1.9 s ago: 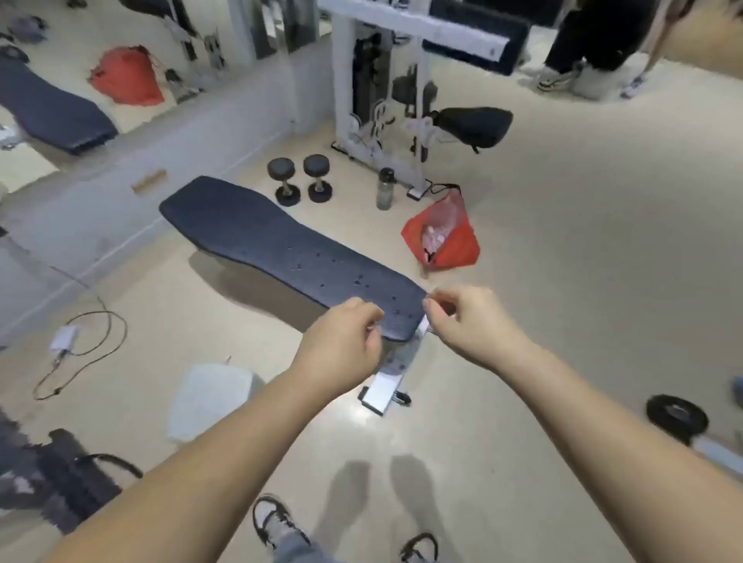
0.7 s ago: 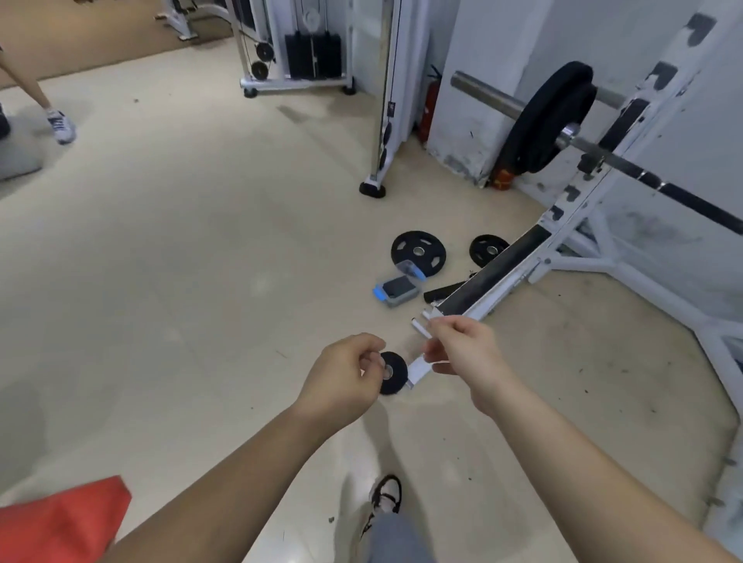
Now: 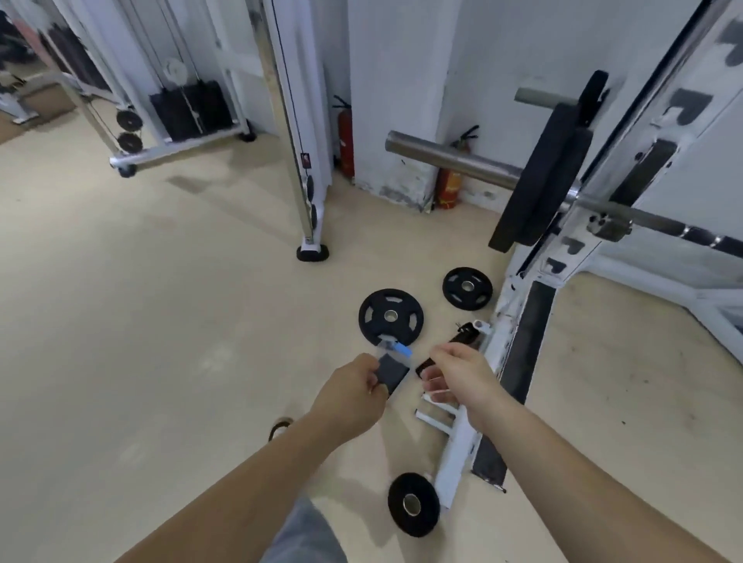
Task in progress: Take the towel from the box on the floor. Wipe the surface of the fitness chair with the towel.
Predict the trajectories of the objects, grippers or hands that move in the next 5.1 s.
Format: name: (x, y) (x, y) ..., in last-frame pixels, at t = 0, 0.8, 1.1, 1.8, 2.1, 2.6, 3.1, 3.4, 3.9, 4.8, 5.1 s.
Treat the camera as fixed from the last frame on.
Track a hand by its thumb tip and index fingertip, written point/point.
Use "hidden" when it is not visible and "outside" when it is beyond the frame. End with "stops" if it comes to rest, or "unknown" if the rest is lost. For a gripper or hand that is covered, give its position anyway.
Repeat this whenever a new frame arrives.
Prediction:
dark gray towel with green lining: (391, 371) (391, 371) (387, 374) (388, 381) (392, 372) (427, 364) outside outside hidden hidden hidden
left hand: (378, 383)/(378, 367) (373, 366)/(374, 359) (388, 370)/(387, 362) (392, 376)/(385, 374) (398, 368)/(398, 366) (434, 348)/(443, 347) outside unknown
right hand: (435, 354)/(427, 358) (401, 365)/(397, 368) (407, 371)/(411, 372) (402, 381)/(394, 386) (411, 366)/(414, 370) (452, 338)/(438, 347) outside unknown

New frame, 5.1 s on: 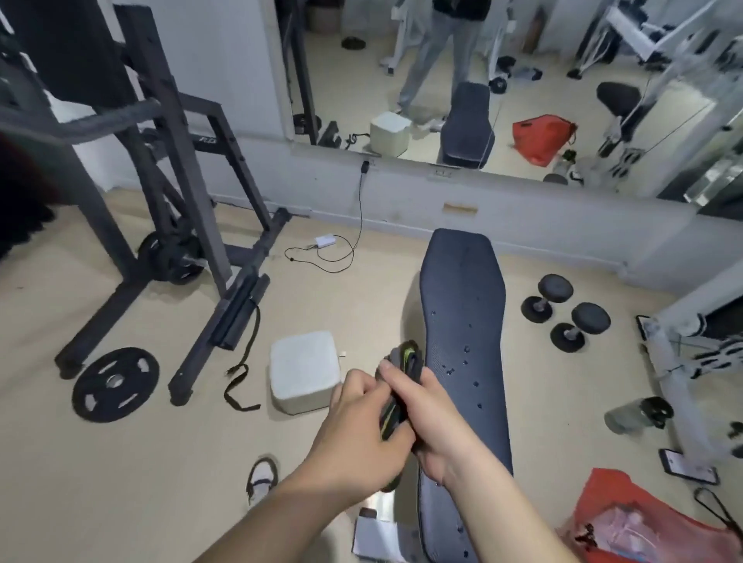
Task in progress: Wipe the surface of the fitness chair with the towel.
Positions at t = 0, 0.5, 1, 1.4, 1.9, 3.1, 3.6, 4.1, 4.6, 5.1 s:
dark gray towel with green lining: (398, 400) (408, 330) (486, 381) (532, 302) (531, 263) (487, 299) (458, 292) (465, 286) (473, 282) (463, 272)
left hand: (408, 418)/(411, 402) (401, 306)/(399, 321) (485, 361)/(495, 355) (526, 291)/(543, 284) (509, 254)/(518, 255) (453, 285)/(453, 284) (435, 278)/(440, 276) (428, 270)/(432, 270) (433, 262)/(442, 260) (435, 257)/(444, 254)
right hand: (380, 365)/(387, 375) (441, 313)/(430, 306) (515, 363)/(505, 364) (544, 289)/(537, 295) (554, 250)/(549, 257) (476, 286)/(487, 287) (444, 280)/(458, 279) (453, 275)/(470, 276) (461, 271)/(477, 272) (448, 263)/(462, 262)

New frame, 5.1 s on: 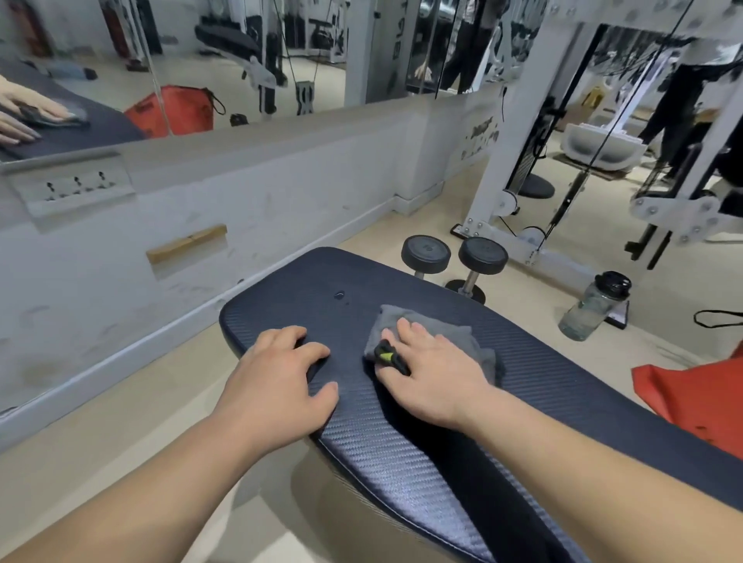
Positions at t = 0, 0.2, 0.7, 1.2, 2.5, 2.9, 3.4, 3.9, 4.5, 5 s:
dark gray towel with green lining: (430, 346) (403, 351) (389, 388) (382, 355) (328, 282) (340, 270) (294, 334) (369, 330) (420, 334) (447, 340)
left hand: (334, 381)/(329, 349) (313, 374)/(320, 347) (296, 368)/(290, 344) (271, 362)/(272, 343) (244, 346)/(240, 319) (226, 356)/(233, 324) (205, 375)/(229, 372) (244, 347)/(269, 324) (285, 361)/(313, 342) (348, 385)/(375, 323)
right hand: (379, 362)/(385, 325) (360, 376)/(359, 335) (340, 439)/(332, 378) (327, 382)/(334, 332) (271, 299)/(281, 269) (300, 282)/(310, 258) (263, 371)/(250, 327) (329, 362)/(326, 317) (370, 353)/(375, 313) (400, 358)/(398, 318)

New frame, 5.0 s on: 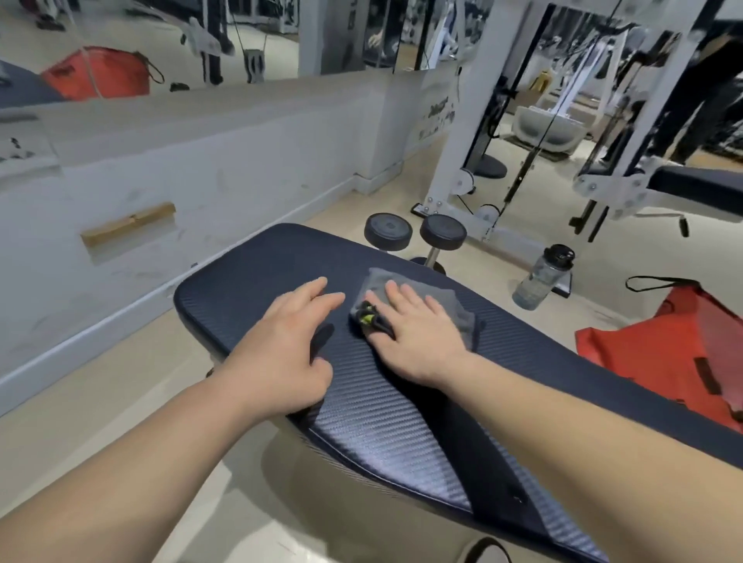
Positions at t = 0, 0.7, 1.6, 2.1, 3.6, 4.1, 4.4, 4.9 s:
dark gray towel with green lining: (413, 309) (428, 349) (546, 337) (510, 371) (463, 354) (533, 363) (548, 339) (586, 369)
left hand: (318, 356)/(342, 294) (457, 391)/(454, 340) (563, 355)/(547, 325) (530, 403)/(511, 359) (489, 380)/(462, 345) (571, 385)/(538, 348) (574, 359)/(548, 332) (620, 396)/(588, 360)
right hand: (368, 329)/(365, 290) (613, 387)/(588, 389) (671, 383)/(636, 371) (616, 382)/(590, 374) (636, 384)/(616, 385) (692, 400)/(668, 399) (703, 408)/(675, 400) (718, 407)/(687, 403)

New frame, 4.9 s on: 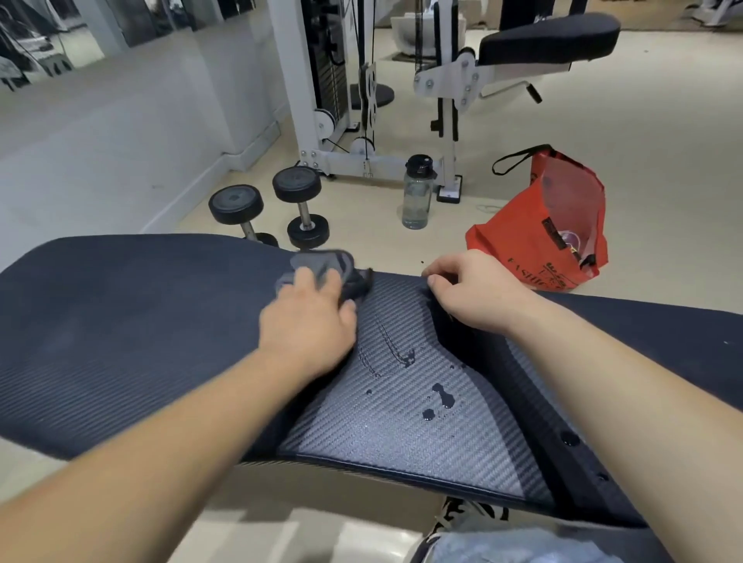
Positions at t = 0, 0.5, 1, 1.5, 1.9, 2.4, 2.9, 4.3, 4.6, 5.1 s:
dark gray towel with green lining: (323, 281) (375, 333) (408, 345) (339, 322) (378, 306) (392, 337) (423, 349) (404, 286) (499, 315) (498, 282)
left hand: (351, 296)/(334, 271) (400, 369)/(388, 319) (407, 376)/(413, 325) (348, 352)/(343, 309) (402, 332)/(393, 287) (409, 374)/(406, 320) (452, 388)/(438, 329) (432, 307)/(411, 289) (521, 348)/(504, 324) (521, 304)/(500, 284)
right hand: (436, 273)/(423, 278) (459, 279)/(447, 283) (468, 278)/(459, 283) (431, 285)/(423, 285) (516, 305)/(509, 301) (522, 393)/(570, 314) (517, 400)/(555, 341) (516, 398)/(557, 315) (548, 380)/(577, 311) (579, 379)/(602, 323)

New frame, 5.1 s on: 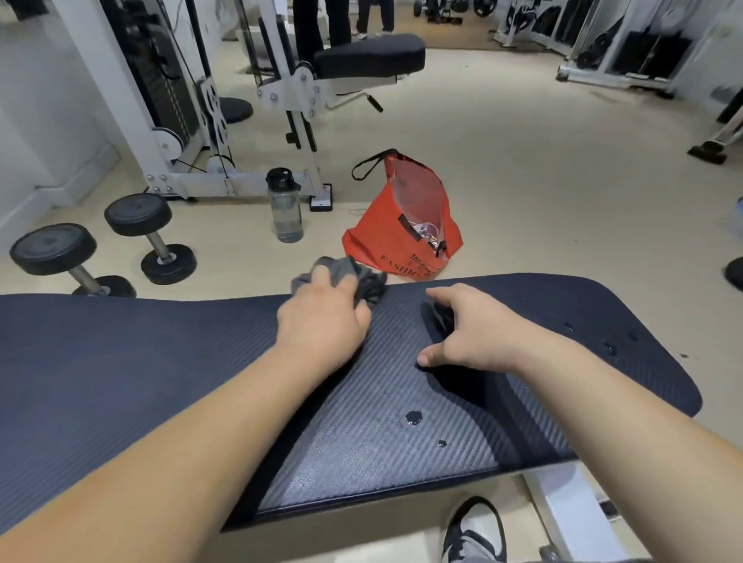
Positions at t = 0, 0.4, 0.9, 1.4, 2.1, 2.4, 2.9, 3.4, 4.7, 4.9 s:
dark gray towel with green lining: (340, 286) (351, 282) (349, 337) (421, 403) (409, 380) (378, 322) (348, 321) (398, 340) (581, 385) (521, 318)
left hand: (362, 302)/(345, 287) (375, 306)/(362, 286) (399, 370)/(371, 346) (472, 471)/(457, 412) (310, 351)/(332, 342) (250, 332)/(273, 327) (203, 326)/(230, 315) (340, 332)/(356, 317) (611, 445)/(580, 407) (550, 357)/(523, 335)
right hand: (415, 359)/(431, 304) (463, 316)/(442, 295) (446, 311)/(435, 303) (446, 321)/(429, 304) (356, 420)/(396, 350) (329, 333)/(358, 283) (315, 329)/(342, 279) (371, 357)/(387, 301) (676, 350)/(669, 367) (681, 352)/(671, 368)

